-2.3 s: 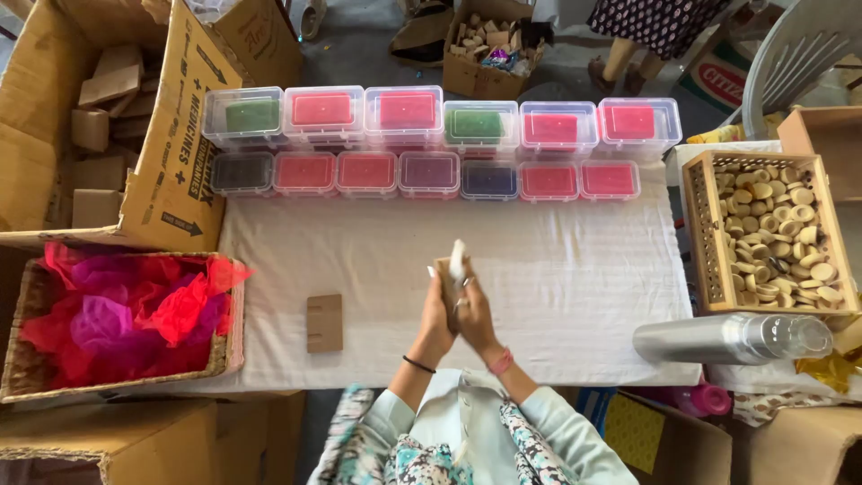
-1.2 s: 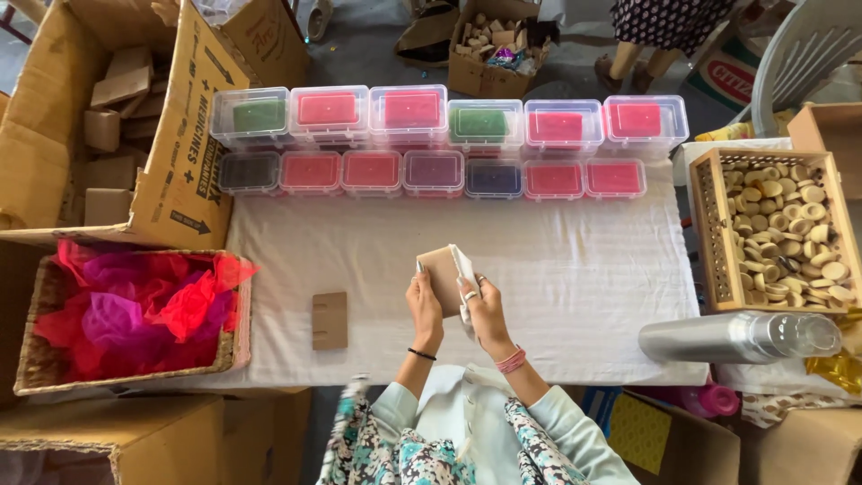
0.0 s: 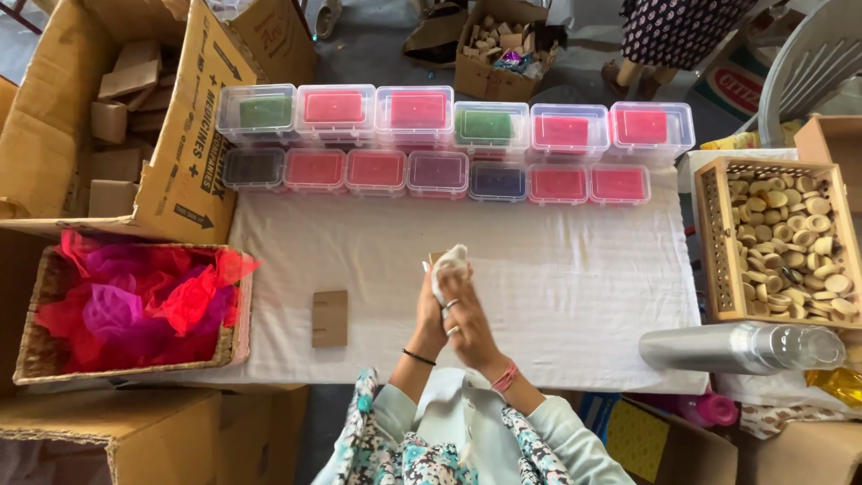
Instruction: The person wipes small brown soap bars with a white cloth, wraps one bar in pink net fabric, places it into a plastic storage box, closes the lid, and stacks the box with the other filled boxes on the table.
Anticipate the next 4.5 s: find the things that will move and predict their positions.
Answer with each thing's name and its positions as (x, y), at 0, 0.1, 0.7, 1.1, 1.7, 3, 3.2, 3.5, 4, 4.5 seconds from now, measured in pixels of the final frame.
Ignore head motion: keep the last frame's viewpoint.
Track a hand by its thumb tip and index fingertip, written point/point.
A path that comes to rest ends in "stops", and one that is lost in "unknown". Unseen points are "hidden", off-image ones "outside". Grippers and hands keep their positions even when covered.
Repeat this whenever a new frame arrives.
brown rectangular soap bar: (434, 261) (440, 269) (474, 309) (450, 290) (529, 284) stops
brown rectangular soap bar: (330, 318) (330, 318) (330, 318) (330, 318) (328, 315) (442, 301) (440, 292) (434, 299) (444, 285) (444, 283)
white wiping cloth: (450, 267) (443, 265) (491, 285) (479, 304) (534, 301) (461, 277) (436, 303) (452, 288) (458, 275) (460, 278)
left hand: (424, 265)/(461, 259) (428, 269)/(461, 261) (457, 286)/(461, 301) (421, 281)/(426, 282) (352, 324)/(318, 312) (439, 302)/(463, 289) (434, 309)/(456, 297) (430, 303)/(453, 292) (438, 293)/(461, 284) (435, 287)/(456, 282)
right hand: (451, 313)/(440, 276) (448, 307)/(431, 273) (501, 271)/(482, 278) (473, 303)/(471, 313) (532, 314)/(535, 295) (465, 308)/(467, 273) (444, 336)/(434, 305) (461, 314)/(458, 282) (461, 293)/(465, 264) (467, 300)/(470, 270)

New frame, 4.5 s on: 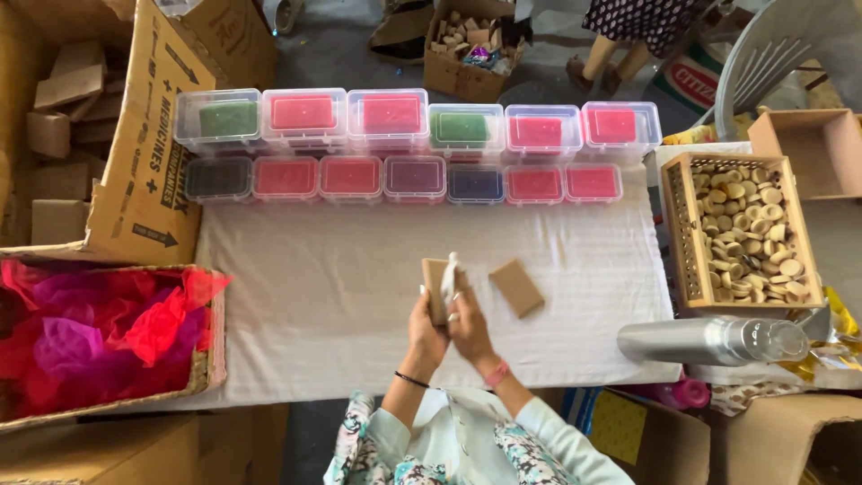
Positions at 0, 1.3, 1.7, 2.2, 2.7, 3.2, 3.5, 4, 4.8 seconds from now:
brown rectangular soap bar: (435, 287) (426, 276) (426, 259) (419, 273) (444, 258) (427, 286) hidden hidden (414, 258)
white wiping cloth: (450, 280) (442, 298) (430, 267) (456, 275) (415, 267) (462, 267) (432, 265) (434, 260) (432, 268)
left hand: (423, 289)/(444, 283) (406, 279)/(388, 264) (422, 290)/(440, 281) (409, 273)/(431, 262) (420, 281)/(438, 266) (404, 279)/(431, 268) (423, 280)/(438, 265) (419, 279)/(443, 266) (408, 274)/(432, 264)
right hand: (457, 302)/(459, 271) (443, 303)/(445, 280) (440, 283)/(439, 255) (499, 262)/(487, 260) (431, 299)/(411, 265) (469, 279)/(471, 254) (429, 311)/(425, 281) (433, 297)/(420, 264) (434, 308)/(427, 278)

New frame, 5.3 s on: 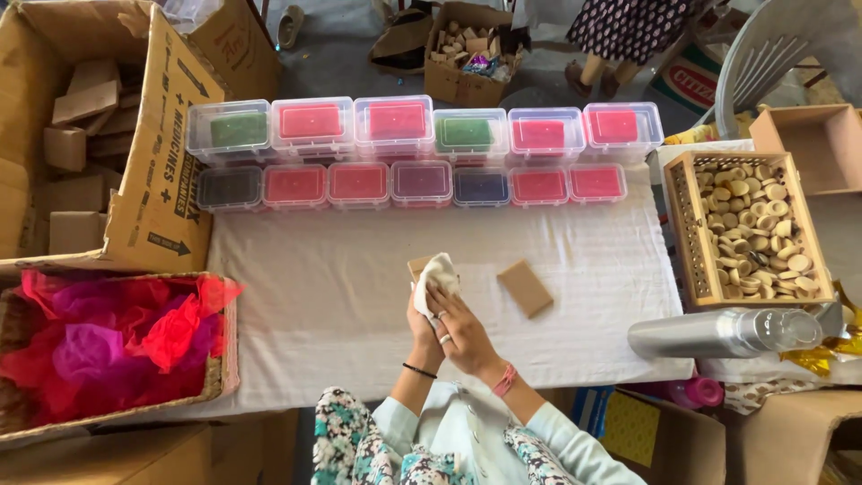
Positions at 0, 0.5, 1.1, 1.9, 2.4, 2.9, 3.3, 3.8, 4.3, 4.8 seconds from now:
brown rectangular soap bar: (419, 269) (425, 270) (476, 309) (438, 287) (448, 294) (463, 316) (453, 294) (432, 269) (423, 269) (433, 283)
white wiping cloth: (436, 279) (443, 279) (481, 258) (457, 293) (456, 259) (447, 262) (467, 263) (434, 290) (437, 285) (455, 290)
left hand: (416, 284)/(438, 273) (415, 284)/(439, 275) (464, 293)/(461, 299) (421, 288)/(410, 264) (432, 286)/(463, 277) (447, 292)/(463, 286) (444, 284)/(457, 284) (417, 285)/(446, 279) (413, 283)/(440, 270) (418, 283)/(425, 275)
right hand: (440, 320)/(430, 288) (439, 319)/(433, 286) (484, 250)/(483, 262) (462, 318)/(463, 296) (465, 286)/(471, 256) (463, 271)/(459, 253) (483, 263)/(467, 263) (436, 324)/(437, 294) (438, 325)/(435, 286) (465, 297)/(453, 285)

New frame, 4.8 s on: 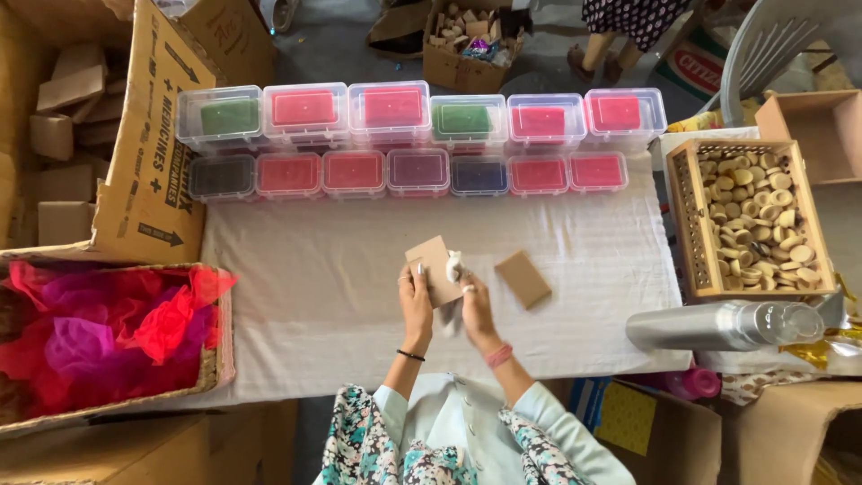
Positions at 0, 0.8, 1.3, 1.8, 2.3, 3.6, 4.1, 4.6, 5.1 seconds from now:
brown rectangular soap bar: (523, 279) (523, 279) (523, 279) (523, 279) (519, 270) (455, 286) (454, 288) (405, 271) (418, 286)
brown rectangular soap bar: (432, 269) (438, 267) (439, 290) (395, 276) (377, 266) (450, 289) (451, 291) (402, 274) (415, 289)
white wiping cloth: (453, 276) (419, 257) (449, 231) (408, 277) (413, 285) (413, 285) (413, 285) (442, 286) (448, 282)
left hand: (418, 270)/(424, 261) (408, 268)/(443, 257) (416, 271)/(435, 277) (371, 276)/(379, 273) (363, 270)/(350, 255) (437, 273)/(450, 256) (436, 271)/(445, 253) (406, 271)/(392, 255) (409, 277)/(407, 269)
right hand: (465, 283)/(452, 271) (427, 302)/(418, 269) (459, 273)/(462, 246) (446, 323)/(442, 297) (521, 290)/(540, 266) (459, 314)/(463, 289) (452, 321)/(463, 292) (465, 297)/(470, 276) (463, 287)/(464, 276)

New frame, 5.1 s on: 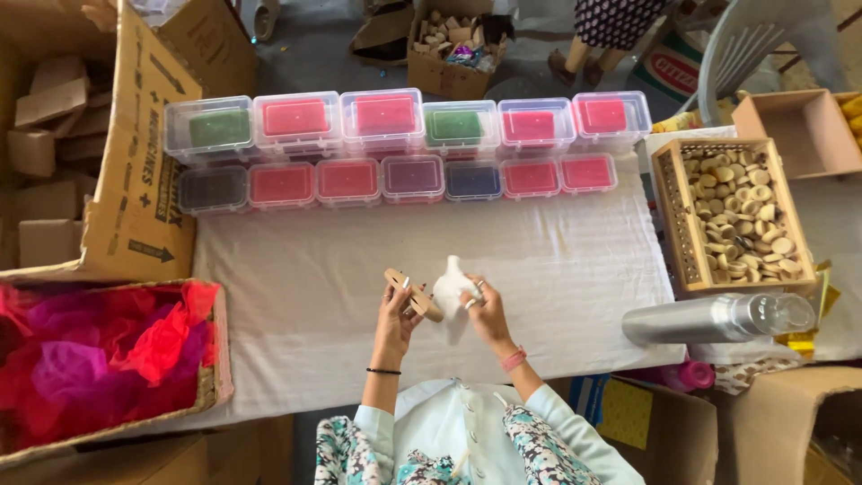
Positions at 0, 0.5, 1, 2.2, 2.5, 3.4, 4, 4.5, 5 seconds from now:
brown rectangular soap bar: (416, 295) (432, 292) (453, 297) (450, 267) (453, 277) (471, 304) (473, 296) (474, 298) (455, 302)
brown rectangular soap bar: (411, 298) (428, 294) (451, 305) (441, 266) (443, 274) (464, 305) (466, 296) (467, 298) (451, 308)
white wiping cloth: (453, 291) (434, 267) (488, 309) (450, 292) (450, 304) (461, 271) (517, 289) stops
left hand: (405, 286)/(402, 278) (434, 299)/(433, 281) (402, 282)/(440, 292) (427, 288)/(451, 288) (429, 293)/(451, 292) (450, 303)/(474, 310) (455, 305)/(466, 293) (454, 310)/(467, 305) (392, 307)/(401, 300)
right hand: (460, 294)/(460, 283) (447, 295)/(433, 274) (481, 304)/(476, 277) (448, 325)/(437, 294) (459, 319)/(444, 300) (475, 272)/(463, 263) (465, 331)/(487, 265) (457, 333)/(476, 268) (447, 331)/(464, 271)

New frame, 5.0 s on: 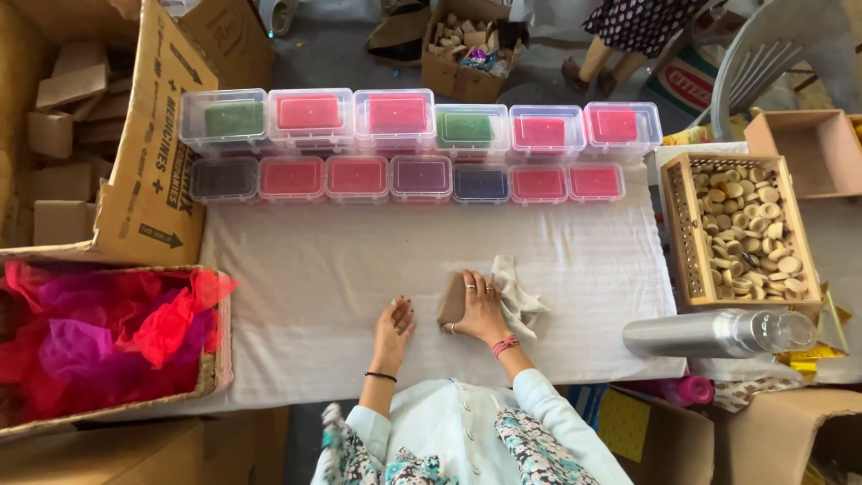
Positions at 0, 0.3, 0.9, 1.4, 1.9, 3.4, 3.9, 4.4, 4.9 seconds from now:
pink net fabric: (74, 348) (74, 348) (74, 348) (74, 348) (74, 348) (448, 342) (482, 321) (446, 323) (433, 281)
left hand: (391, 301)/(401, 295) (400, 307)/(407, 302) (393, 369)/(394, 359) (279, 402)/(278, 393) (172, 355)/(152, 349) (446, 351)/(428, 323) (442, 346)/(444, 345) (400, 326)/(394, 313) (382, 291)/(370, 270)
right hand: (445, 327)/(465, 268) (468, 332)/(494, 293) (503, 338)/(524, 312) (509, 335)/(531, 311) (510, 339)/(531, 316) (490, 341)/(479, 314) (505, 306)/(501, 299) (515, 282)/(507, 278) (500, 247)/(501, 240)

